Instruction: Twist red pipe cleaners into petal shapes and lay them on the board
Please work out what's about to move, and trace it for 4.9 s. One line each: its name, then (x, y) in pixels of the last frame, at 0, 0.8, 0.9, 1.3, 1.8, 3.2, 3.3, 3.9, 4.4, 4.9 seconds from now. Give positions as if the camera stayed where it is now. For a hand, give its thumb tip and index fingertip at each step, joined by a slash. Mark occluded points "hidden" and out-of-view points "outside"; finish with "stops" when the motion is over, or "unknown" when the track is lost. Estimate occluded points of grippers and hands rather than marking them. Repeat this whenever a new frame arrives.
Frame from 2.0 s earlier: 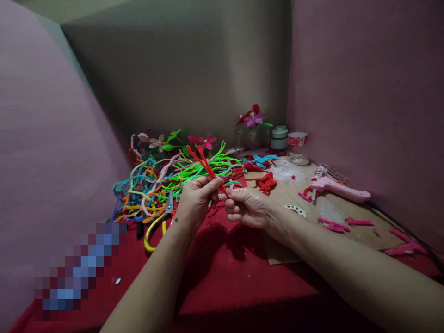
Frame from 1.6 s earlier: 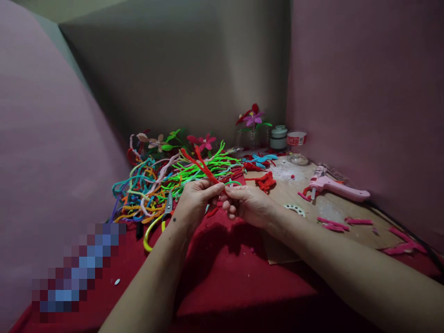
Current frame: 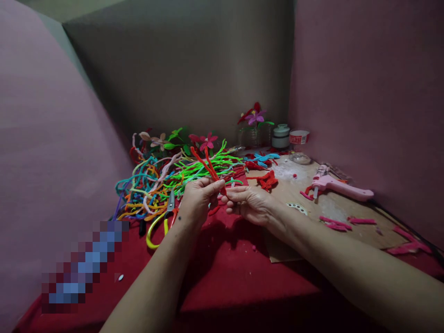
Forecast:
red pipe cleaner: (214, 176) (215, 177) (215, 177) (217, 177) (215, 178) (237, 172) (237, 171) (233, 174) (226, 177) (227, 182)
left hand: (225, 182)/(218, 191) (225, 183)/(216, 195) (225, 183)/(215, 195) (227, 184)/(219, 197) (224, 183)/(219, 195) (241, 196)/(237, 203) (239, 194)/(237, 202) (241, 195)/(235, 203) (229, 186)/(228, 185) (227, 196)/(229, 201)
right hand: (227, 195)/(227, 193) (226, 193)/(227, 199) (227, 194)/(227, 199) (226, 196)/(228, 199) (230, 196)/(229, 198) (233, 182)/(238, 187) (234, 180)/(237, 184) (233, 185)/(234, 185) (228, 195)/(232, 197) (232, 202)/(235, 203)

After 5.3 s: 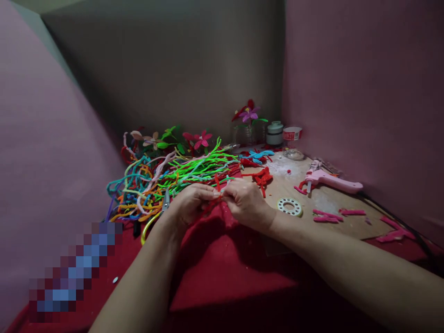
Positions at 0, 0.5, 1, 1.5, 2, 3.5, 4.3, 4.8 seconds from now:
red pipe cleaner: (221, 196) (205, 187) (220, 184) (226, 177) (222, 183) (220, 194) stops
left hand: (223, 197)/(214, 204) (220, 191)/(220, 188) (224, 189)/(217, 197) (221, 186)/(222, 187) (218, 190)/(214, 198) (218, 186)/(219, 191) (221, 186)/(222, 191) (224, 185)/(221, 195)
right hand: (225, 197)/(226, 207) (222, 192)/(226, 195) (223, 194)/(224, 201) (225, 191)/(226, 196) (231, 176)/(226, 178) (219, 199)/(224, 205) (220, 197)/(224, 202) (221, 205)/(223, 211)

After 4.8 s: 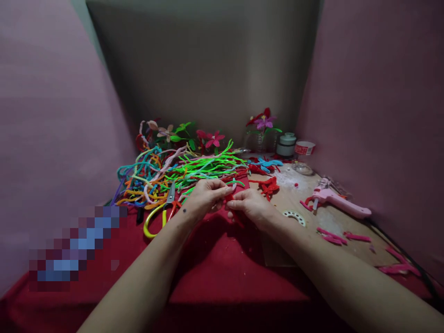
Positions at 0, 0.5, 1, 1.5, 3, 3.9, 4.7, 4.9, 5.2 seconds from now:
red pipe cleaner: (230, 198) (230, 210) (235, 195) (241, 191) (237, 192) (235, 189) (237, 195) (237, 197) (239, 198)
left hand: (235, 188)/(229, 197) (230, 190)/(226, 196) (231, 188)/(234, 187) (238, 206)/(243, 209) (234, 201)/(238, 191) (238, 196)/(234, 195) (240, 205)/(236, 187) (245, 208)/(242, 190) (246, 211)/(243, 194)
right hand: (227, 206)/(229, 213) (226, 198)/(224, 201) (232, 191)/(232, 190) (238, 191)/(239, 188) (239, 196)/(240, 200) (237, 196)/(238, 202) (235, 189)/(232, 192) (235, 191)/(233, 195) (236, 188)/(238, 190)

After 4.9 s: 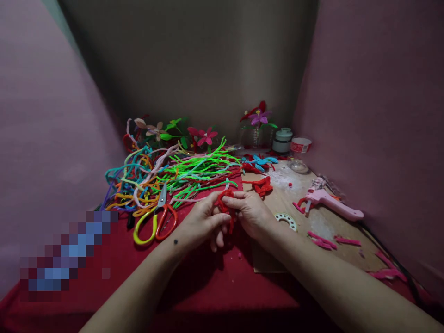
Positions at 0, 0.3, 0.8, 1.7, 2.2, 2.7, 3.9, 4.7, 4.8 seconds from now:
red pipe cleaner: (226, 203) (229, 205) (229, 207) (219, 191) (218, 193) (220, 193) (225, 202) stops
left hand: (234, 216)/(232, 195) (235, 219)/(234, 198) (232, 207)/(225, 213) (221, 200)/(219, 201) (220, 203)/(219, 201) (223, 202)/(222, 199) (225, 210)/(221, 218) (230, 213)/(220, 217) (228, 211)/(218, 217)
right hand: (223, 199)/(222, 201) (225, 195)/(228, 196) (228, 191)/(230, 196) (226, 191)/(229, 194) (223, 198)/(224, 205) (222, 200)/(223, 204) (228, 191)/(232, 196) stops

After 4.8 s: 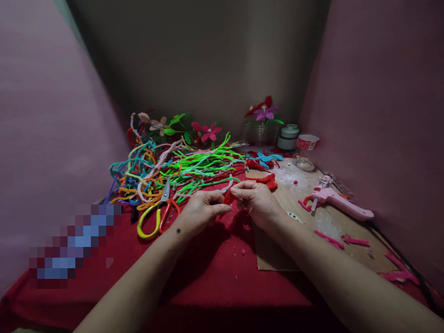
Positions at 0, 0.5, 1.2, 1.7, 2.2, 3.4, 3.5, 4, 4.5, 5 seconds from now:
left hand: (232, 207)/(222, 213) (228, 204)/(224, 212) (228, 206)/(225, 211) (227, 204)/(220, 213) (228, 206)/(221, 215) (226, 202)/(220, 213) (227, 203)/(221, 213) (231, 203)/(228, 211) (228, 201)/(230, 205) (226, 205)/(225, 210)
right hand: (231, 190)/(236, 194) (229, 191)/(233, 193) (229, 190)/(235, 196) (232, 188)/(227, 186) (231, 187)/(229, 193) (233, 198)/(225, 199) (234, 199)/(226, 201) (227, 192)/(228, 201) (227, 192)/(227, 201) (224, 198)/(234, 206)

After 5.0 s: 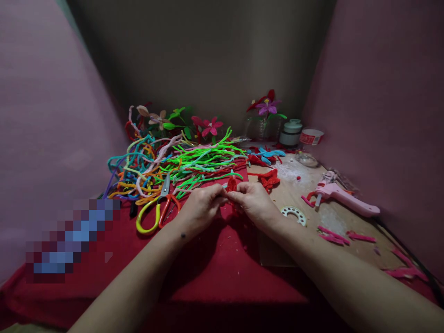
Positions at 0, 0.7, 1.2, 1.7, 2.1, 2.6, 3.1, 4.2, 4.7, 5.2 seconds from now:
red pipe cleaner: (232, 188) (238, 181) (240, 182) (240, 183) (242, 183) (234, 185) (222, 192) (222, 198) (224, 194) (223, 194)
left hand: (227, 200)/(226, 206) (216, 183)/(216, 188) (240, 195)/(240, 196) (246, 201)/(241, 206) (245, 204)/(239, 211) (227, 189)/(226, 198) (223, 191)/(226, 187) (224, 194)/(225, 199) (226, 192)/(224, 199) (223, 187)/(222, 192)
right hand: (225, 193)/(235, 201) (234, 181)/(242, 189) (234, 184)/(236, 190) (234, 184)/(235, 188) (236, 181)/(238, 188) (227, 189)/(232, 195) (223, 203)/(231, 208) (222, 207)/(228, 214) (224, 204)/(231, 209) (223, 202)/(232, 209)

